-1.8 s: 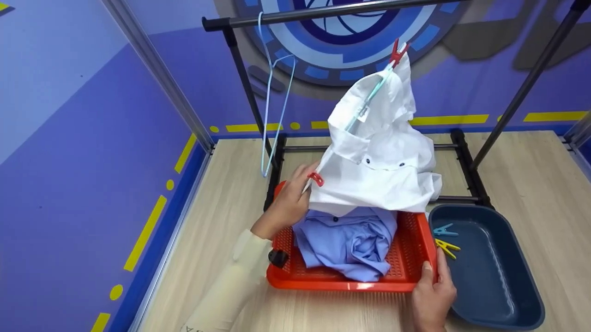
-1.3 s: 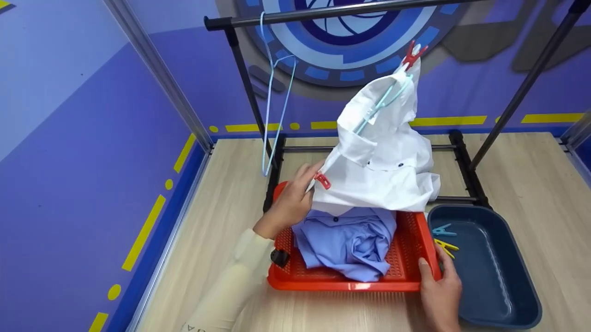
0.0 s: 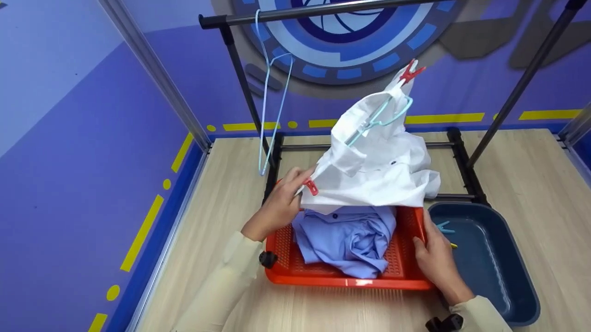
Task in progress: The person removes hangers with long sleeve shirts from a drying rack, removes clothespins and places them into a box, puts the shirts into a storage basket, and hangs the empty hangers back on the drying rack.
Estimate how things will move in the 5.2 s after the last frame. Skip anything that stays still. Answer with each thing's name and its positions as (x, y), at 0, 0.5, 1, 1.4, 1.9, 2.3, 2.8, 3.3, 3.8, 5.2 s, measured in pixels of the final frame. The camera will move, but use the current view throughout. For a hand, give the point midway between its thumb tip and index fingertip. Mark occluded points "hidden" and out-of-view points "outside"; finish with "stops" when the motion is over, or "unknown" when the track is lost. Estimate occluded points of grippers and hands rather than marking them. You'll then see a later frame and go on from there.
white long sleeve shirt: (374, 161) (361, 162) (354, 162) (349, 167) (340, 173) (344, 176) (349, 174) (355, 183) stops
mint green wire hanger: (369, 125) (351, 133) (348, 141) (344, 151) (337, 167) (353, 183) (366, 202) (380, 229) (383, 243) (387, 236)
red clothespin: (411, 73) (391, 81) (387, 88) (385, 100) (377, 114) (392, 131) (407, 151) (422, 180) (428, 194) (435, 200)
red clothespin: (311, 186) (295, 196) (285, 203) (278, 210) (270, 220) (280, 228) (290, 236) (299, 249) (303, 257) (308, 255)
left hand: (314, 181) (298, 189) (290, 193) (281, 198) (274, 208) (281, 212) (287, 221) (298, 230) (303, 237) (306, 235)
right hand: (422, 225) (423, 225) (423, 226) (423, 227) (423, 228) (422, 228) (428, 224) (442, 210) (436, 204) (447, 213)

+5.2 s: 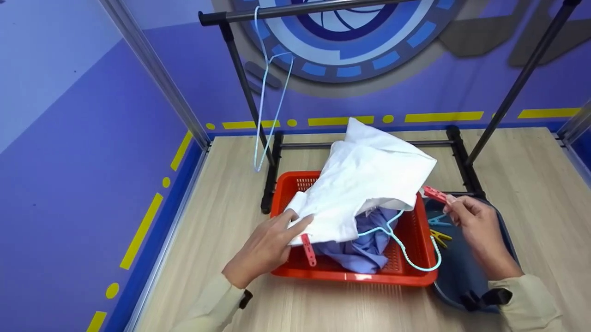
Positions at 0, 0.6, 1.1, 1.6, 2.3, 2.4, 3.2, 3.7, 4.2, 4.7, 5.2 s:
white long sleeve shirt: (360, 180) (357, 176) (353, 172) (349, 169) stops
mint green wire hanger: (389, 231) (390, 216) (389, 196) (388, 184) (386, 182) (387, 182) (390, 171) (393, 170) stops
red clothespin: (436, 195) (438, 208) (439, 218) (453, 234) (448, 269) (450, 267) (447, 261) stops
red clothespin: (308, 250) (316, 243) (323, 232) (331, 224) (338, 223) (339, 224) (352, 218) (355, 219) stops
left hand: (306, 230) (311, 224) (316, 218) (322, 214) (331, 213) (332, 213) (340, 211) (343, 211) (347, 211) stops
right hand: (448, 207) (449, 219) (451, 220) (459, 231) (455, 262) (455, 262) (443, 232) (412, 229) (383, 228) (371, 232) (373, 232)

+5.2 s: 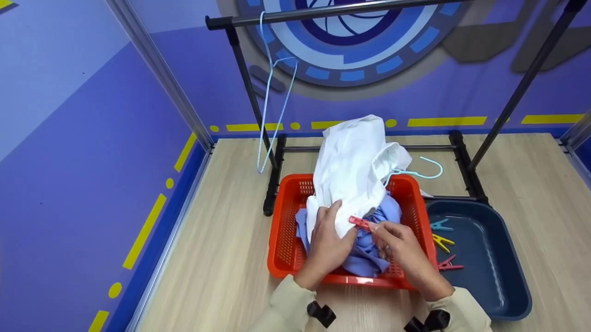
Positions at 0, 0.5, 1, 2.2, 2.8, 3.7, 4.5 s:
white long sleeve shirt: (352, 168) (351, 167) (351, 169) (351, 170) (353, 172) (356, 174) (359, 177)
mint green wire hanger: (396, 171) (396, 170) (395, 171) (392, 173) (395, 177) (397, 183) (403, 192)
red clothespin: (360, 223) (363, 224) (372, 225) (445, 210) (460, 226) (464, 248) (465, 251)
left hand: (352, 217) (351, 217) (350, 217) (343, 217) (344, 222) (344, 225) (347, 230)
right hand: (375, 234) (380, 236) (389, 237) (451, 222) (469, 232) (478, 250) (466, 237)

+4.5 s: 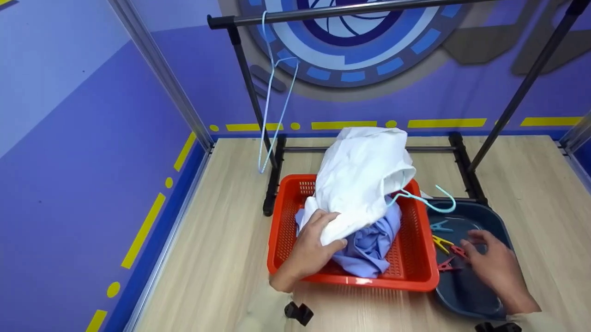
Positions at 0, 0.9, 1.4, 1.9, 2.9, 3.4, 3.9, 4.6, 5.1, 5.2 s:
white long sleeve shirt: (360, 178) (369, 187) (368, 188) (366, 188) (371, 190) (369, 185) stops
mint green wire hanger: (404, 194) (409, 217) (410, 217) (413, 213) (421, 215) (411, 214) (408, 213) (414, 209) stops
left hand: (347, 231) (346, 240) (342, 233) (341, 236) (317, 228) (353, 214) (355, 209) (336, 226) stops
right hand: (466, 238) (412, 226) (417, 226) (422, 221) (432, 221) (424, 221) (421, 220) (432, 213) (435, 215) (435, 217)

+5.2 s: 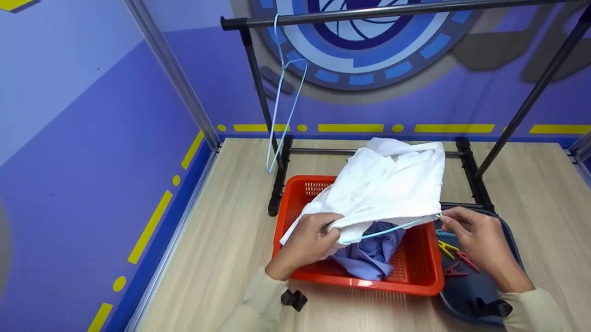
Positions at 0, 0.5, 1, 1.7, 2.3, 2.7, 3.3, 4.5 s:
white long sleeve shirt: (377, 188) (373, 190) (373, 191) (368, 193) (364, 192) (363, 192) (360, 195) (364, 191)
mint green wire hanger: (420, 219) (415, 231) (416, 240) (428, 230) (484, 199) (497, 194) (491, 198) (440, 212)
left hand: (344, 228) (354, 224) (355, 224) (341, 220) (337, 217) (333, 216) (315, 217) (357, 223)
right hand: (441, 222) (434, 232) (433, 240) (444, 243) (484, 225) (499, 222) (496, 226) (451, 236)

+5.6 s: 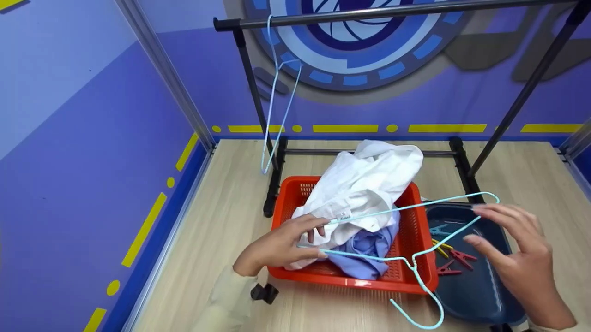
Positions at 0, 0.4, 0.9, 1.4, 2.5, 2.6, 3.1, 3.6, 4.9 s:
mint green wire hanger: (406, 244) (399, 261) (395, 260) (426, 209) (506, 110) (506, 104) (498, 75) (493, 67) (497, 84)
left hand: (332, 242) (325, 246) (322, 235) (311, 205) (330, 226) (330, 227) (326, 226) (326, 230) (325, 239)
right hand: (471, 226) (447, 243) (447, 250) (479, 232) (512, 184) (513, 178) (509, 142) (513, 131) (438, 203)

